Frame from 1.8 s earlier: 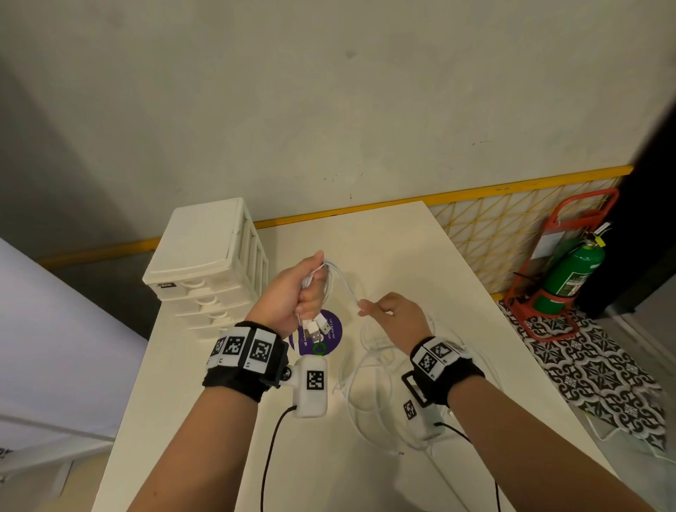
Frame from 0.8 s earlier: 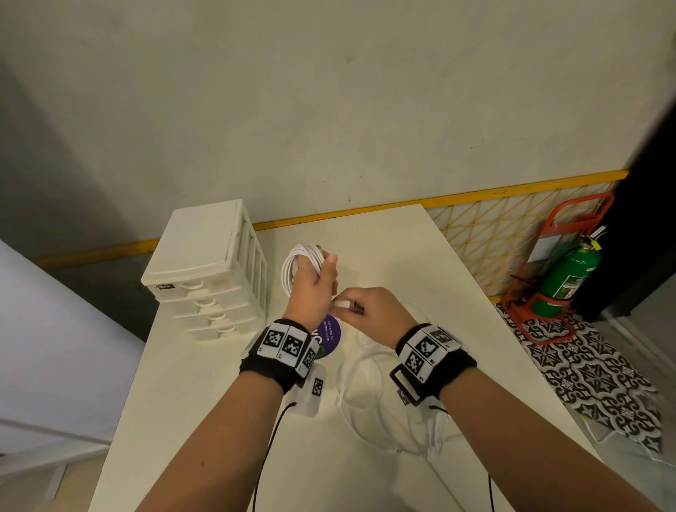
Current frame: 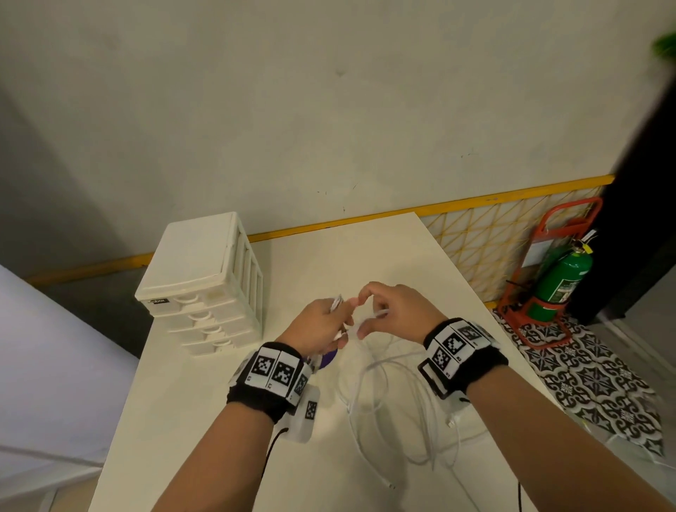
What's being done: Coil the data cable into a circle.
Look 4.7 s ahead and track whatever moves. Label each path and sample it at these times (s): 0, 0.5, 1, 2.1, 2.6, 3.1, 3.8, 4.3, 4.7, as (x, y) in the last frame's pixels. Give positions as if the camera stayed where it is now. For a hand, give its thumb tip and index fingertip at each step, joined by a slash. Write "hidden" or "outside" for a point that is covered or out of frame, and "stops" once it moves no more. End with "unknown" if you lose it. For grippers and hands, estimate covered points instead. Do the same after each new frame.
white data cable: (346, 325) (340, 303) (349, 324) (297, 271) (338, 308) (287, 284) (308, 286) (348, 294) (270, 259)
left hand: (355, 295)/(350, 323) (334, 256)/(343, 318) (359, 290)/(357, 342) (334, 267)/(322, 269) (349, 304)/(332, 320) (303, 273)/(296, 287) (327, 275)/(314, 292) (348, 266)/(354, 285) (233, 214)/(255, 235)
right hand: (353, 333)/(361, 305) (395, 260)/(391, 286) (360, 271)/(358, 283) (328, 337)/(317, 328) (361, 321)/(353, 312) (375, 317)/(379, 305) (345, 300)/(364, 256) (358, 285)/(350, 281) (339, 336)/(334, 333)

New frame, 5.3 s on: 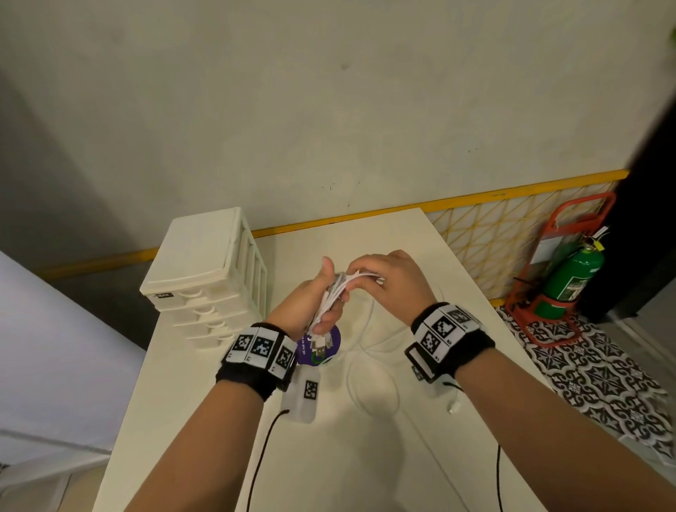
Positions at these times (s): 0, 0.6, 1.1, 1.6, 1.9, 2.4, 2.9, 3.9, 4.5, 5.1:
white data cable: (333, 296) (331, 271) (291, 242) (323, 257) (276, 242) (327, 295) (342, 297) (237, 250) (336, 308) (319, 280)
left hand: (342, 260)/(347, 304) (336, 244)/(336, 264) (291, 212)/(286, 235) (315, 223)/(321, 243) (266, 207)/(270, 226) (345, 267)/(338, 300) (361, 307)/(350, 316) (257, 229)/(253, 236) (356, 312)/(345, 320) (313, 251)/(322, 274)
right hand: (350, 277)/(348, 276) (369, 277)/(361, 281) (373, 320)/(403, 276) (346, 283)/(343, 288) (342, 327)/(343, 327) (334, 302)/(341, 295) (363, 288)/(375, 287) (346, 351)/(351, 348) (366, 272)/(370, 277) (369, 298)/(370, 295)

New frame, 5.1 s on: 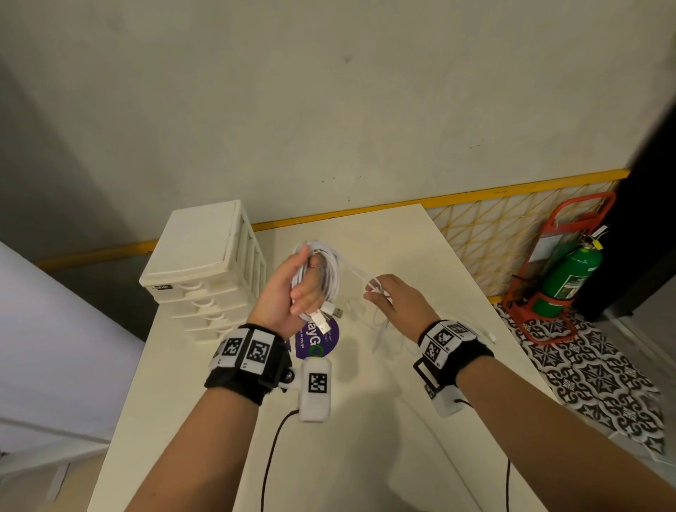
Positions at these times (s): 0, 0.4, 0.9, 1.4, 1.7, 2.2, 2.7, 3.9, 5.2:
white data cable: (319, 274) (260, 247) (239, 251) (288, 256) (289, 255) (280, 260) (226, 253) (280, 242) (304, 278)
left hand: (314, 245)/(322, 268) (240, 216)/(251, 230) (211, 220)/(220, 241) (280, 224)/(290, 242) (281, 222)/(288, 242) (271, 224)/(280, 247) (194, 220)/(210, 237) (253, 200)/(275, 216) (335, 301)/(320, 289)
right hand: (368, 293)/(369, 290) (404, 300)/(400, 294) (439, 314)/(437, 313) (391, 300)/(377, 268) (373, 319)/(370, 295) (373, 318)/(374, 319) (439, 344)/(445, 351) (326, 308)/(322, 309) (348, 298)/(357, 289)

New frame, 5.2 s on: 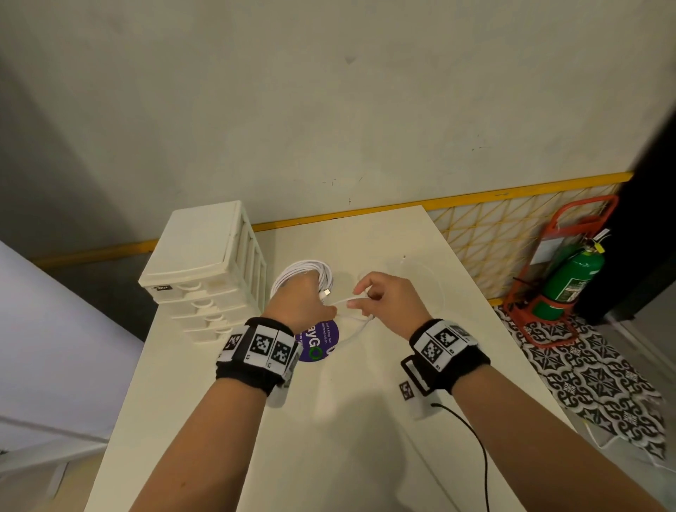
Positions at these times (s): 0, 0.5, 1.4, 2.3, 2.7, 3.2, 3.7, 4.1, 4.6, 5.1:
white data cable: (303, 280) (298, 289) (312, 310) (278, 307) (291, 304) (278, 297) (281, 294) (291, 306) (309, 320) (266, 344)
left hand: (334, 304)/(319, 291) (330, 285)/(305, 295) (335, 316)/(315, 323) (301, 294)/(287, 310) (312, 291)/(298, 311) (299, 281)/(289, 305) (303, 276)/(295, 300) (312, 291)/(300, 314) (330, 312)/(313, 327) (283, 328)/(279, 352)
right hand: (348, 301)/(357, 292) (362, 292)/(364, 288) (400, 258)/(395, 261) (430, 275)/(427, 287) (431, 309)/(417, 288) (425, 305)/(397, 294) (387, 324)/(386, 313) (399, 315)/(414, 292) (374, 357)/(380, 342) (350, 298)/(348, 307)

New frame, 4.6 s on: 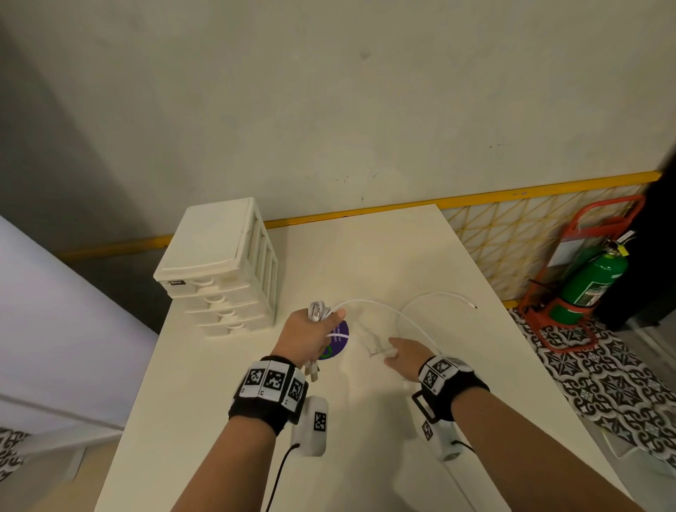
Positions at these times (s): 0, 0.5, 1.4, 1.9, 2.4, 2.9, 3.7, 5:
white data cable: (319, 318) (277, 341) (322, 323) (343, 294) (286, 250) (337, 306) (306, 255) (362, 331)
left hand: (341, 311)/(323, 325) (293, 326)/(289, 349) (346, 302)/(333, 325) (340, 259)/(350, 285) (282, 217)/(293, 234) (343, 269)/(355, 306) (276, 216)/(313, 227) (394, 324)/(378, 334)
right hand: (384, 358)/(391, 342) (361, 298)/(359, 307) (351, 312)/(348, 299) (374, 290)/(376, 290) (362, 331)/(351, 318) (355, 279)/(345, 275) (366, 316)/(357, 285) (355, 302)/(349, 302)

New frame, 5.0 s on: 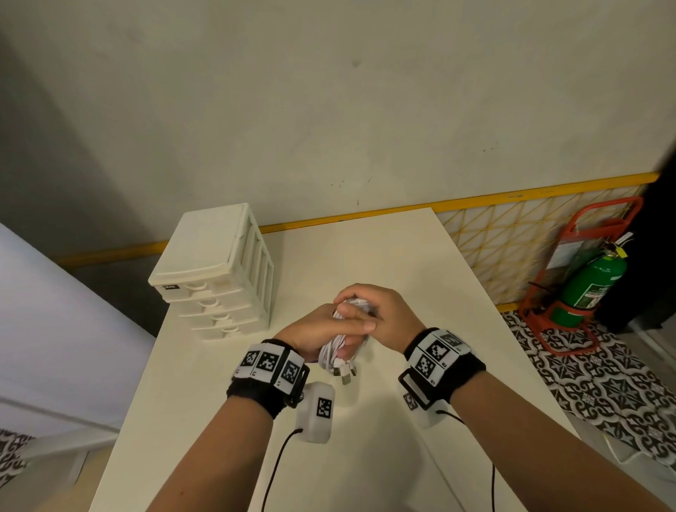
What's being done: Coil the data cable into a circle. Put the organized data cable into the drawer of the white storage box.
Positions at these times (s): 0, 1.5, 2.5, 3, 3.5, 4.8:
white data cable: (346, 334) (228, 343) (139, 330) (152, 301) (152, 300) (151, 323)
white plastic drawer: (229, 330) (229, 330) (229, 330) (235, 331) (227, 330) (202, 352)
left hand: (377, 327)/(362, 336) (233, 324)/(233, 308) (146, 292)/(149, 295) (160, 261)/(167, 269) (161, 261)/(154, 279) (169, 282)/(161, 302)
right hand: (340, 305)/(335, 306) (228, 301)/(228, 314) (215, 303)/(205, 312) (221, 321)/(220, 323) (217, 319)/(216, 329) (239, 329)/(251, 328)

